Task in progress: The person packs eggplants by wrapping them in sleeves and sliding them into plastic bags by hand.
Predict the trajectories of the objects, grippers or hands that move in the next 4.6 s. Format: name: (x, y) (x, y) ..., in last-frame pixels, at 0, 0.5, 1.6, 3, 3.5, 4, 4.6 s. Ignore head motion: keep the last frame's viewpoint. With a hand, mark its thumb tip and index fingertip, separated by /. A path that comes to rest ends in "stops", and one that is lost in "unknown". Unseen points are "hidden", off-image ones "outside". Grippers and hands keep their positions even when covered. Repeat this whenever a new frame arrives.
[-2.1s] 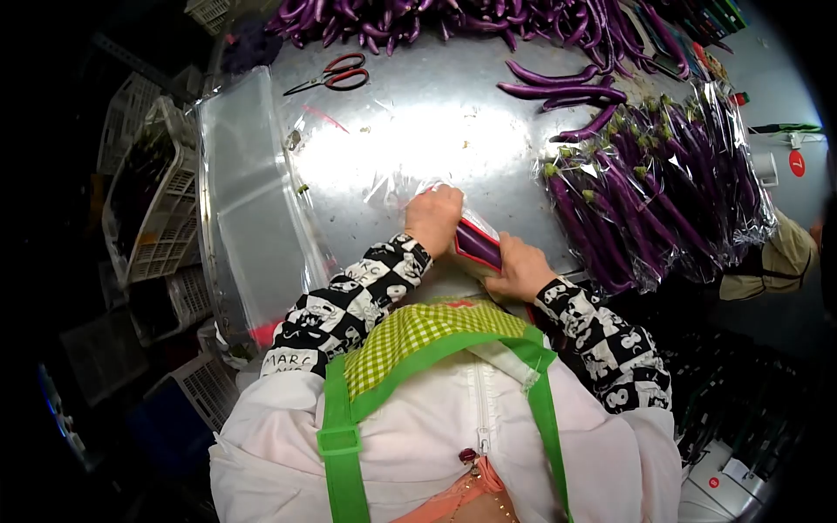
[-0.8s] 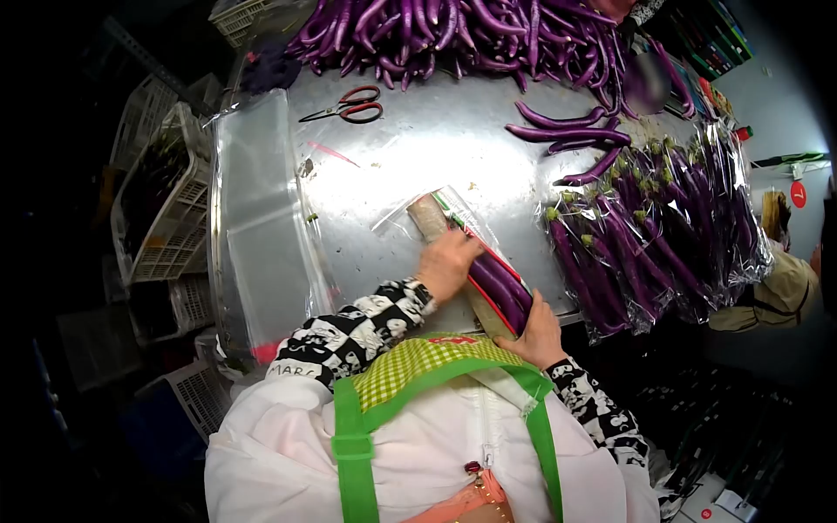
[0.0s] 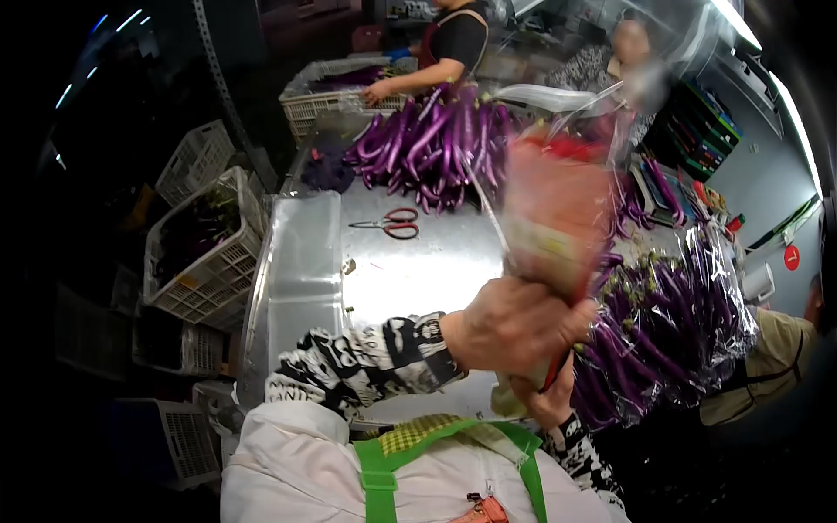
red and yellow printed wrapping sleeve: (549, 255) (478, 343) (470, 306) (573, 293) (503, 317) stops
bunch of long purple eggplants: (498, 357) (502, 347) (495, 306) (441, 313) stops
clear plastic bag: (575, 170) (446, 280) (458, 283) (450, 240) (450, 240) (445, 336) (452, 347)
left hand: (553, 320)/(582, 302) (493, 341)/(497, 329) (511, 314)/(510, 314) (557, 233)/(555, 229) (486, 401)/(496, 390) (462, 421)/(456, 414) (462, 426)/(459, 430)
right hand: (520, 378)/(555, 338) (512, 407)/(528, 377) (524, 327)/(522, 338) (567, 348)/(578, 334) (515, 395)/(528, 362) (489, 407)/(493, 413) (471, 439)/(472, 431)

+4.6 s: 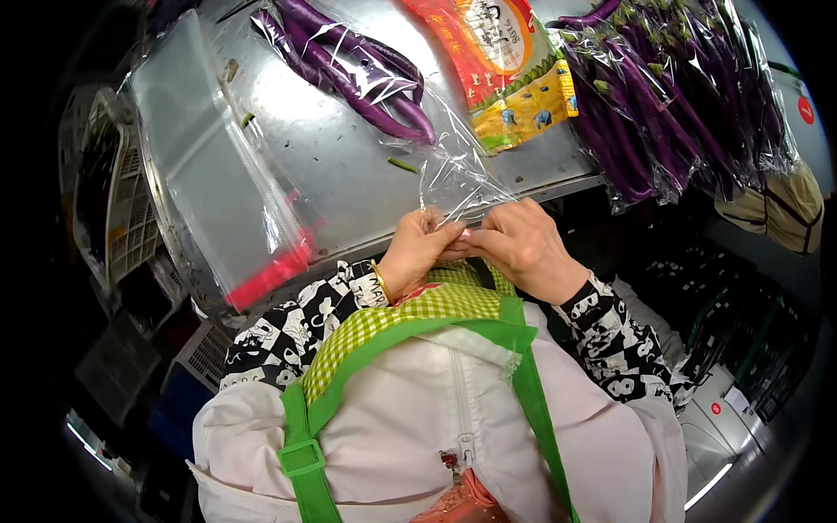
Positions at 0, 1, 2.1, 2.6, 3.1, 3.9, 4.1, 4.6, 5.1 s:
red and yellow printed wrapping sleeve: (500, 50) (500, 50) (500, 50) (500, 50) (500, 50) (500, 50) (500, 50) (500, 50) (453, 36)
bunch of long purple eggplants: (356, 65) (356, 65) (356, 65) (356, 65) (356, 65) (347, 45) (359, 47) (661, 11) (656, 95)
clear plastic bag: (390, 102) (375, 112) (390, 95) (392, 98) (377, 66) (345, 74) (356, 76) (643, 20) (655, 103)
left hand: (461, 222)/(458, 227) (431, 242)/(433, 236) (371, 202)/(379, 213) (375, 221)/(370, 179) (416, 170)/(392, 138) (345, 58)/(339, 68) (346, 60)/(364, 66) (598, 62)/(592, 14) (422, 73)/(399, 36)
right hand: (480, 246)/(479, 235) (528, 285)/(530, 277) (468, 123)/(477, 128) (510, 185)/(497, 150) (487, 94)/(482, 85) (380, 39)/(384, 58) (356, 44)/(353, 50) (718, 122)/(758, 80) (683, 95)/(685, 63)

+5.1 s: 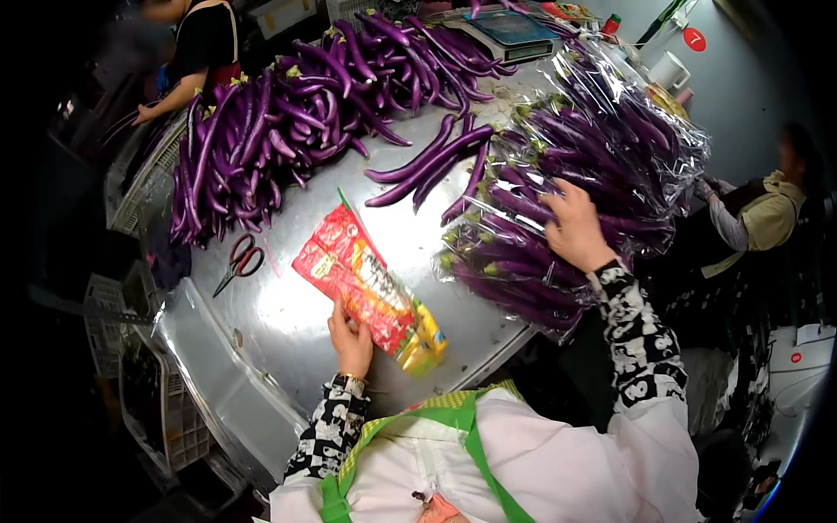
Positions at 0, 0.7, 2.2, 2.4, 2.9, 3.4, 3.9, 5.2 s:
red and yellow printed wrapping sleeve: (369, 288) (329, 321) (331, 329) (331, 333) (345, 324) (381, 396) (365, 405) (370, 389)
bunch of long purple eggplants: (556, 209) (555, 232) stops
clear plastic bag: (562, 212) (561, 236) stops
bunch of long purple eggplants: (435, 163) (445, 154) (341, 309) (339, 317) (341, 316) (371, 395) (359, 403) hidden
left hand: (361, 323)/(335, 300) (426, 158)/(405, 146) (342, 334)/(308, 321) (320, 338)/(282, 339) (347, 327)/(354, 323) (415, 416)/(418, 410) (344, 422)/(327, 413) (289, 430)/(279, 430)
right hand: (552, 225)/(540, 193) (450, 176)/(482, 166) (368, 324)/(359, 281) (356, 301)/(371, 275) (345, 307)/(358, 299) (390, 375)/(397, 368) (350, 391)/(342, 379) (380, 408)/(331, 395)

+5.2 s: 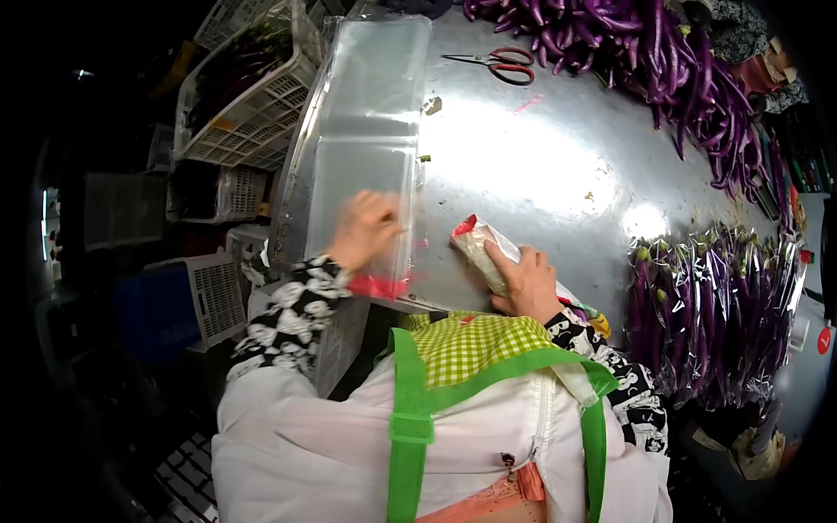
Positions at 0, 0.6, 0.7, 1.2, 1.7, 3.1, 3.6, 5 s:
red and yellow printed wrapping sleeve: (523, 275) (524, 282) (526, 284) (616, 312) (598, 308) (599, 324) (572, 318) (553, 262)
clear plastic bag: (369, 157) (366, 165) (365, 163) (483, 180) (501, 180) (498, 172) (524, 176) (530, 167)
left hand: (402, 229)/(394, 218) (350, 251)/(340, 241) (352, 246)/(343, 238) (523, 229)/(520, 229) (543, 232)/(539, 229) (526, 239)/(513, 231) (528, 264)/(558, 223) (562, 246)/(569, 239)
right hand: (503, 295)/(489, 243) (504, 293)/(489, 241) (506, 293)/(494, 237) (617, 275)/(628, 207) (600, 259)/(599, 217) (582, 299)/(608, 240) (545, 288)/(564, 230) (543, 279)/(563, 249)

